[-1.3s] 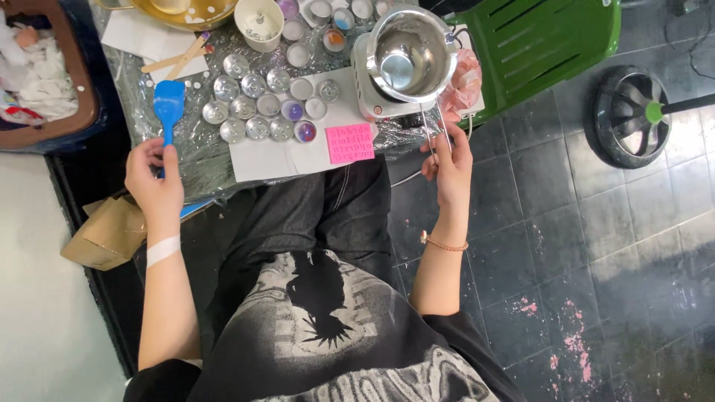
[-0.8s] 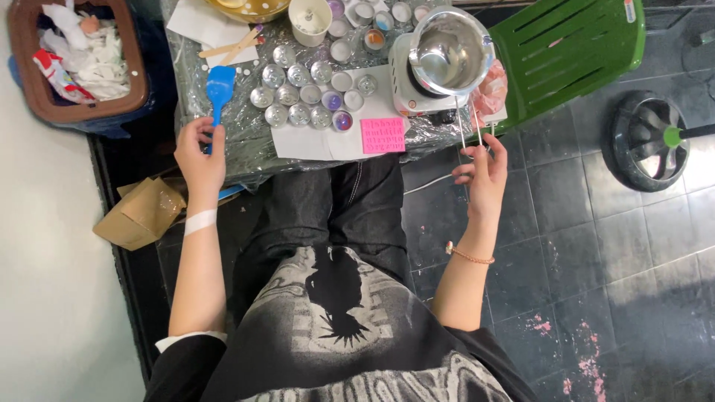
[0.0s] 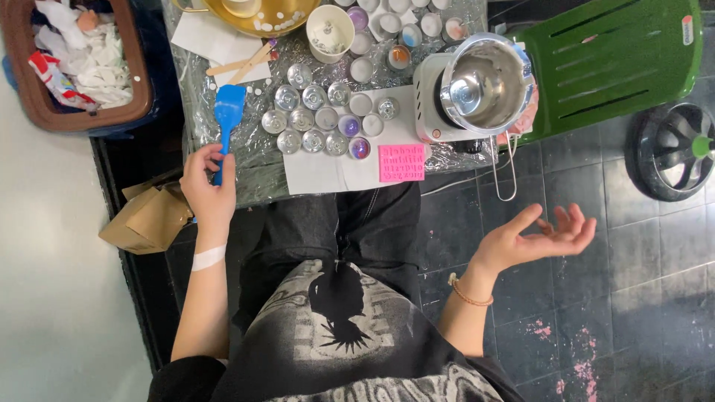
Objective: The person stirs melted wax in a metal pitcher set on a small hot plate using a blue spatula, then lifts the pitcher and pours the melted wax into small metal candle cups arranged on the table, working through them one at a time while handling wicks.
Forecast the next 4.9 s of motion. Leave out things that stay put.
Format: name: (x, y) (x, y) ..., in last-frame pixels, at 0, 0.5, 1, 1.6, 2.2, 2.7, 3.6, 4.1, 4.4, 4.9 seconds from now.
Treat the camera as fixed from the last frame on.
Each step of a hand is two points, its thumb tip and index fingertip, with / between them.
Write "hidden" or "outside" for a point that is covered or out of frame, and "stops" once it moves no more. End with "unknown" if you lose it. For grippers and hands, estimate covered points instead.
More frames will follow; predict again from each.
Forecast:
left hand: (231, 156)/(220, 148) (251, 166)/(245, 160) (298, 182)/(294, 180) (360, 205)/(360, 189) (358, 210)/(358, 193) (343, 198)/(343, 184) (286, 159)/(276, 137) (290, 159)/(279, 152) (294, 159)/(284, 155) (287, 160)/(277, 154)
right hand: (530, 196)/(582, 208) (385, 178)/(395, 166) (400, 178)/(409, 169) (389, 179)/(391, 168) (382, 178)/(387, 171) (371, 186)/(384, 173) stops

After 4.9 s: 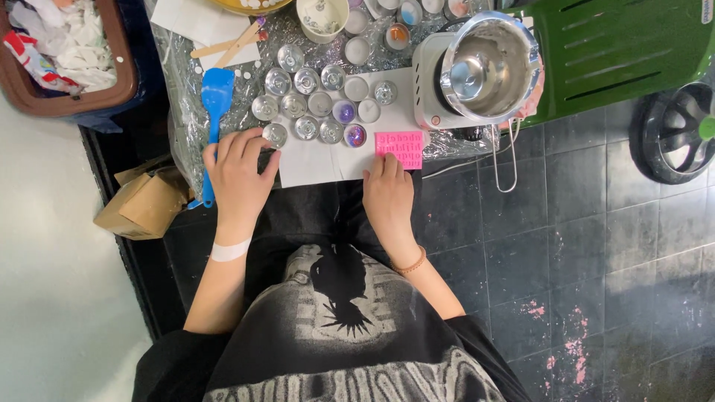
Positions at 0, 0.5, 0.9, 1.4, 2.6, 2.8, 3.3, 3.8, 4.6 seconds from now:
left hand: (277, 153)/(266, 147) (308, 171)/(302, 164) (326, 183)/(327, 171) (351, 205)/(354, 178) (351, 207)/(352, 179) (351, 206)/(353, 178) (352, 205)/(354, 180) (360, 196)/(357, 190) (357, 190)/(355, 183)
right hand: (366, 174)/(379, 160) (361, 175)/(379, 159) (362, 178)/(380, 160) (378, 177)/(381, 163) (356, 177)/(357, 164) (356, 177)/(357, 163) (360, 177)/(360, 166) (403, 186)/(402, 179) (503, 174)/(525, 159)

